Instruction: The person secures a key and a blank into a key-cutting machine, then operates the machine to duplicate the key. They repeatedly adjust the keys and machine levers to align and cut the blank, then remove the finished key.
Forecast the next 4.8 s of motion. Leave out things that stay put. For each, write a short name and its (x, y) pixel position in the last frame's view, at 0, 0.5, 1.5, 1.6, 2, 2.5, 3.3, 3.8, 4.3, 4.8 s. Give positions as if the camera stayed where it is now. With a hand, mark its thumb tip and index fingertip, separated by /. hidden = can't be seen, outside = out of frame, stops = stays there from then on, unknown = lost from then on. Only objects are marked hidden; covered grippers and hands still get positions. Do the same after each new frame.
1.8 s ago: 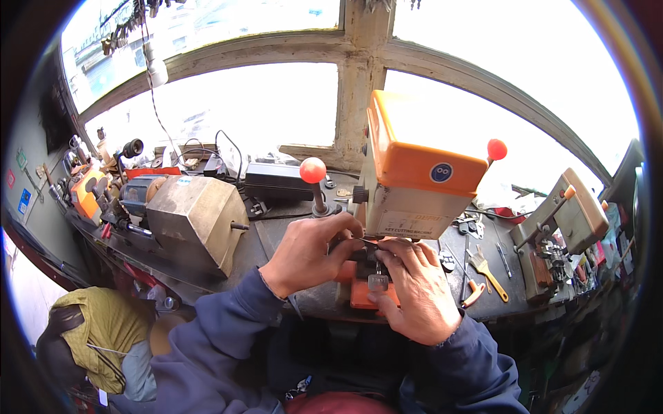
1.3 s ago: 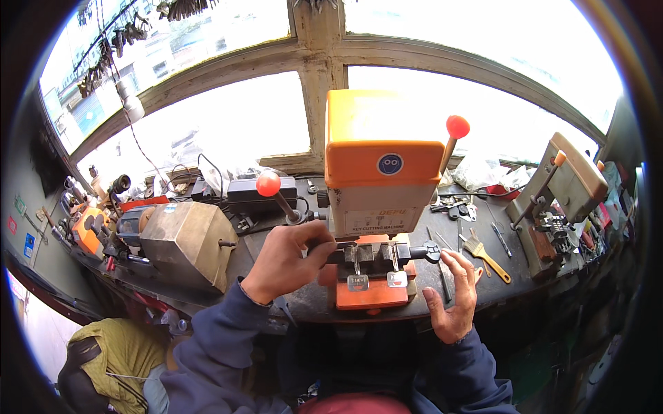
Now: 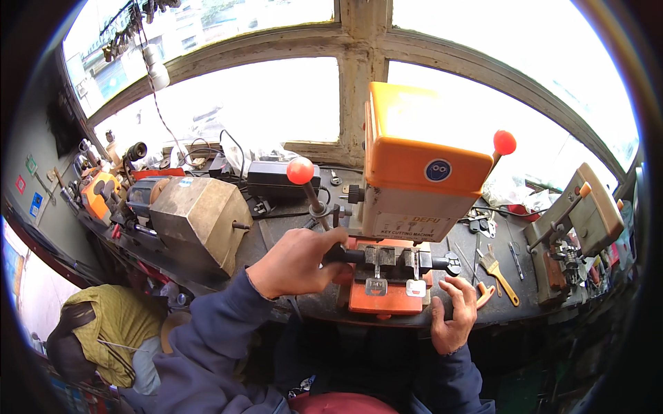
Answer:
left hand: (342, 270)/(345, 246) (343, 271)/(344, 246) (329, 267)/(346, 244) (328, 266)/(346, 244) (329, 265)/(342, 246) (325, 155)/(331, 154) (353, 137)/(370, 134) (357, 217)/(336, 143) (382, 214)/(363, 130) (380, 218)/(360, 128)
right hand: (437, 302)/(444, 285) (437, 303)/(443, 286) (438, 270)/(436, 258) (430, 270)/(437, 260) (439, 268)/(435, 252) (449, 294)/(455, 268) (441, 293)/(445, 277) (452, 291)/(466, 263) (463, 214)/(506, 152) (448, 207)/(477, 153)

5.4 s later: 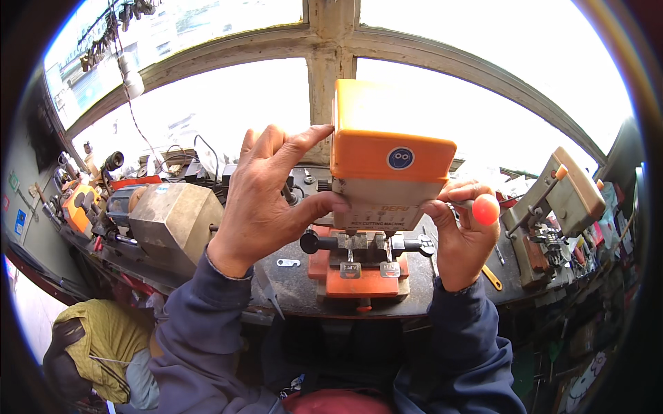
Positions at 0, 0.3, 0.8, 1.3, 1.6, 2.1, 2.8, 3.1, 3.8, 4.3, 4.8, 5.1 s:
red ball-tipped feed lever: (484, 209) (481, 223) (481, 232) (485, 228) (483, 235) (482, 235) (486, 224) (479, 241) (484, 232) (487, 223) (476, 247) (478, 244)
right hand: (422, 202)/(446, 196) (420, 205)/(446, 204) (424, 206)/(451, 209) (427, 207)/(453, 206) (428, 207)/(454, 208) (428, 208)/(454, 210) (425, 206)/(452, 205) (425, 208)/(450, 216) stops

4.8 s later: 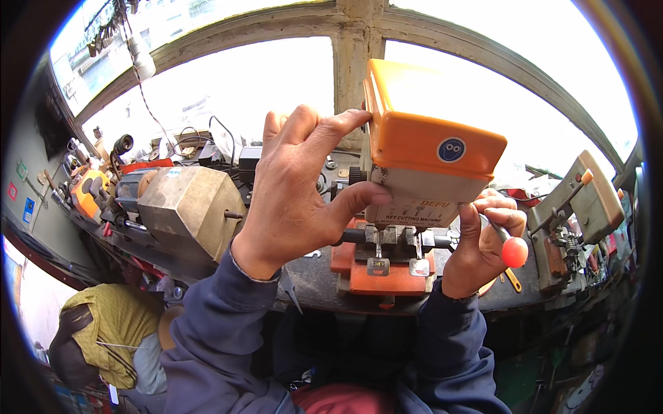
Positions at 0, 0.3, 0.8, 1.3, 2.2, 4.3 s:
red ball-tipped feed lever: (513, 250) (514, 248) (512, 251) (522, 160) (518, 236) (516, 240)
right hand: (460, 204)/(486, 214) (459, 205)/(486, 210) (458, 203)/(485, 216) (456, 202)/(492, 164) (459, 203)/(483, 206) (457, 204)/(482, 206)

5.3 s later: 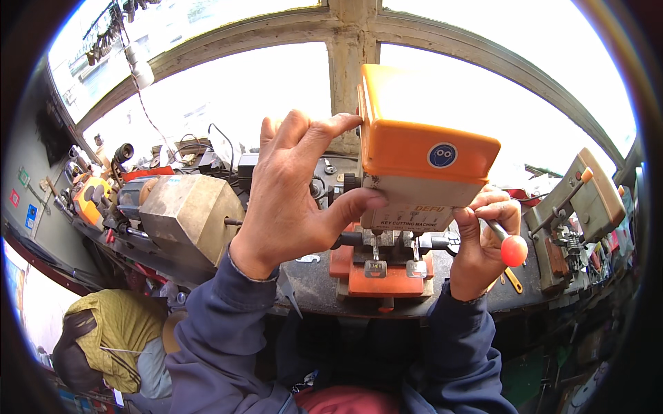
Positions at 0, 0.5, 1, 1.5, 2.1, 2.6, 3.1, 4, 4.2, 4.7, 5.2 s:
red ball-tipped feed lever: (512, 248) (512, 249) (525, 189) (517, 239) (513, 254) (521, 236) (510, 248) (509, 252) (511, 248) (506, 252) (523, 189)
right hand: (451, 208)/(477, 214) (451, 212)/(478, 211) (451, 209)/(479, 182) (453, 209)/(479, 210) (454, 209)/(480, 216) (454, 210)/(482, 207) (452, 209)/(479, 210) (451, 211)/(478, 215) (450, 212)/(477, 212) (446, 210)/(474, 211) (449, 210)/(478, 183)

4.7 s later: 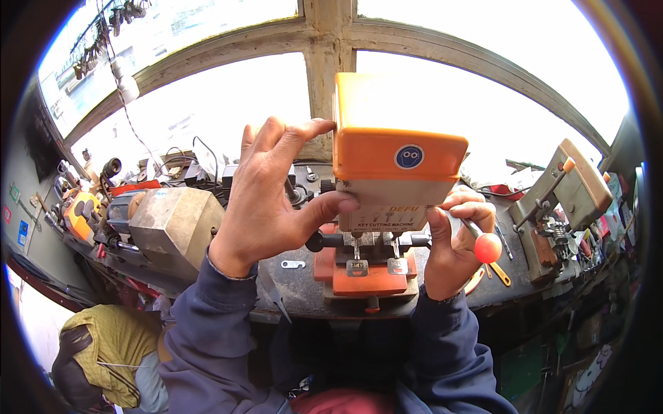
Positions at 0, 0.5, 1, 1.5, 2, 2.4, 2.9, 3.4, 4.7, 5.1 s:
red ball-tipped feed lever: (486, 246) (499, 183) (494, 229) (494, 229) (494, 225) (498, 204) (492, 229) (498, 203) (497, 231) (497, 241)
right hand: (424, 209)/(451, 208) (427, 209)/(454, 181) (426, 205)/(453, 207) (425, 208)/(451, 196) (429, 204)/(453, 204) (430, 202)/(452, 201) (428, 205)/(452, 205) (423, 207)/(455, 183) (426, 206)/(457, 206) (428, 207)/(457, 211)

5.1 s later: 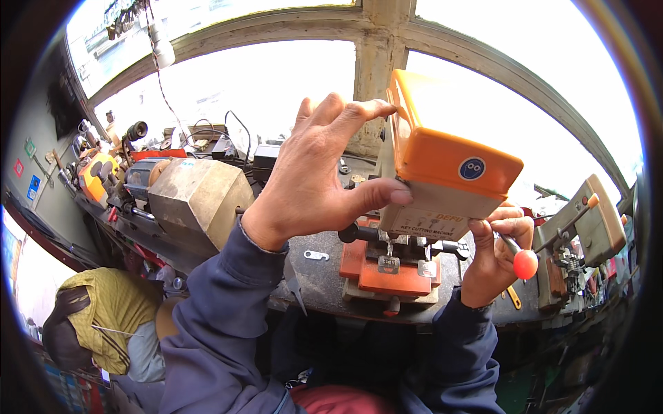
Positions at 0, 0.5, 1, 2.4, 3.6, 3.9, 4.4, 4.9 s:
red ball-tipped feed lever: (524, 263) (530, 250) (525, 256) (505, 263) (518, 263) (527, 250) (523, 260) (528, 253)
left hand: (413, 214)/(382, 113) (413, 213)/(381, 110) (410, 212)/(379, 107) (399, 205)/(366, 105) (415, 212)/(383, 106) stops

